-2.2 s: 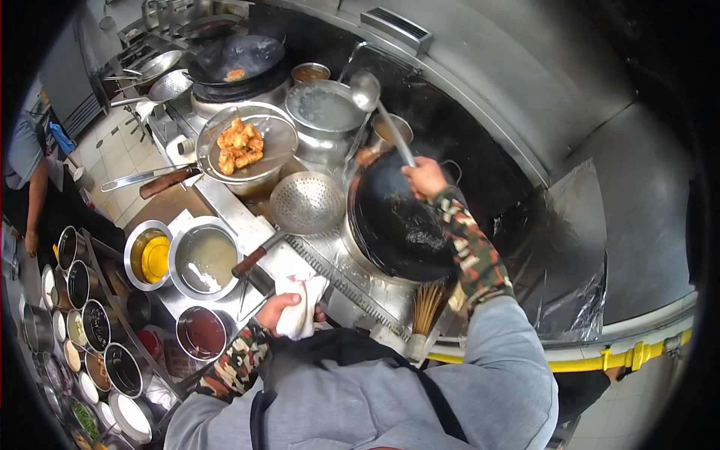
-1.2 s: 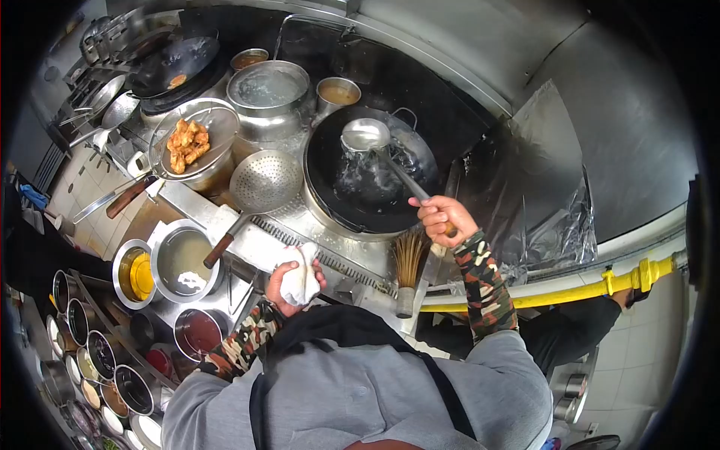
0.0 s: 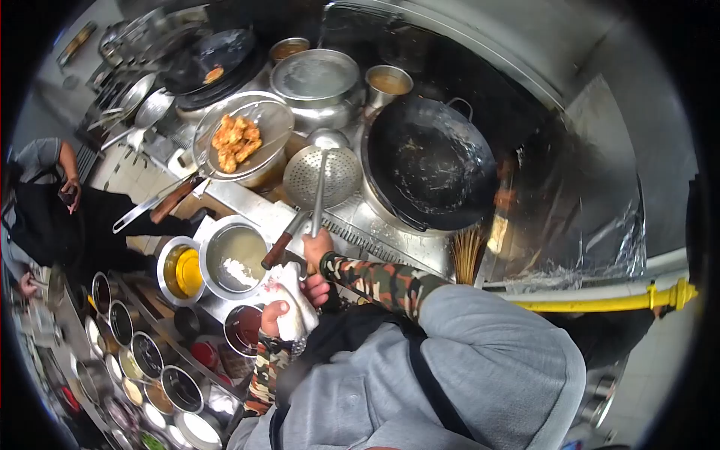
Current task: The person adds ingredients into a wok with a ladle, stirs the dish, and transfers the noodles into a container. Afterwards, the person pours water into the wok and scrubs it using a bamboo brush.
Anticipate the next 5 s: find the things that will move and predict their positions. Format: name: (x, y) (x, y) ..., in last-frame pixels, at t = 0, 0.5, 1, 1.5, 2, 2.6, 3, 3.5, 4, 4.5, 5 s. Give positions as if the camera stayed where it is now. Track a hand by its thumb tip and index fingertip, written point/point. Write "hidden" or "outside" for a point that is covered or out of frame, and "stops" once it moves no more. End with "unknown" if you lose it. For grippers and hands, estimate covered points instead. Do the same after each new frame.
white cloth: (292, 305) (378, 250) (409, 226) (413, 225) (413, 226) (411, 228) (413, 229) (414, 228) (411, 230) stops
bamboo wok brush: (466, 259) (469, 265) (525, 217) (416, 143) (419, 149) (408, 184) (414, 185) (454, 181) (459, 192) (439, 167) (415, 154)
left hand: (285, 305)/(307, 282) (372, 228)/(384, 231) (411, 218)/(411, 224) (411, 219)/(412, 226) (415, 224)/(414, 227) (410, 226)/(411, 227) (414, 227)/(413, 229) (414, 223)/(416, 226) (411, 226)/(413, 227) stops
right hand: (305, 232)/(311, 236) (454, 299)/(469, 281) (522, 274)/(532, 254) (427, 167)/(425, 157) (437, 169)/(437, 161) (433, 199)/(429, 174) (445, 205)/(435, 185) (481, 192)/(475, 184) (484, 195)/(474, 185) (469, 170)/(456, 155) (440, 166)/(434, 150)

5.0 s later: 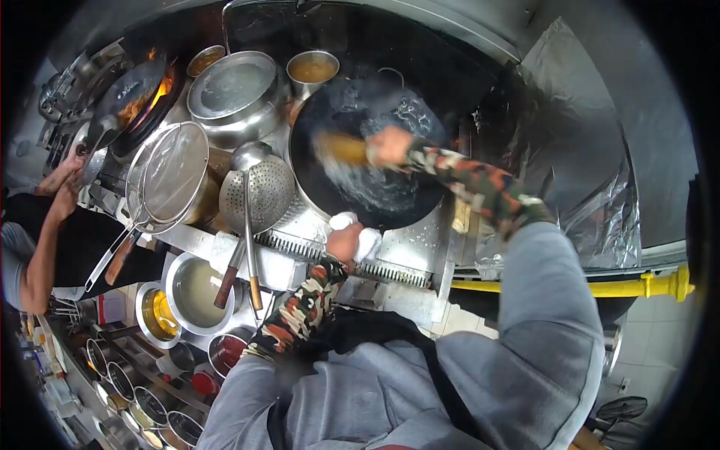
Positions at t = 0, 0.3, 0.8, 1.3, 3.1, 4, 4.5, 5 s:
bamboo wok brush: (347, 150) (364, 190) (392, 185) (371, 162) (425, 166) (393, 179) (387, 169) (353, 158)
right hand: (375, 160)/(366, 141) (408, 206)/(390, 183) (423, 183)/(410, 174) (397, 161)/(392, 150) (444, 135)/(453, 133) (417, 177)/(414, 162) (413, 169)/(403, 161) (384, 162)/(382, 154)

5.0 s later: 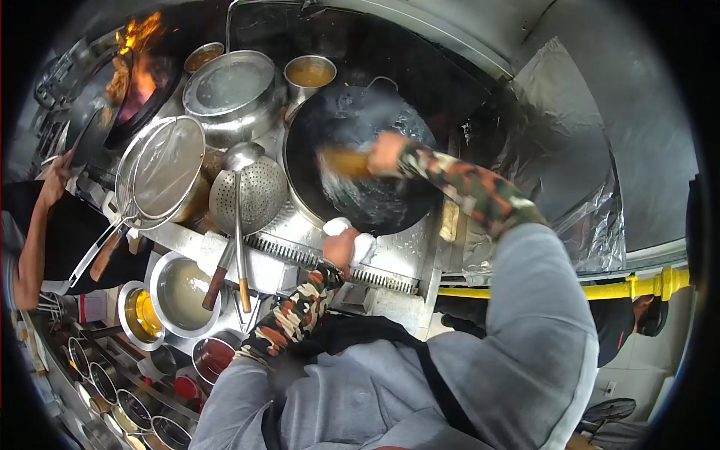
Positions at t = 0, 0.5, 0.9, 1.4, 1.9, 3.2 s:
bamboo wok brush: (349, 163) (345, 133) (366, 174) (385, 141) (359, 124) (380, 190)
right hand: (379, 169)/(377, 160) (363, 150)/(369, 144) (391, 174)/(391, 164) (408, 154)/(416, 149) (377, 151)/(379, 140) (405, 191)/(396, 184)

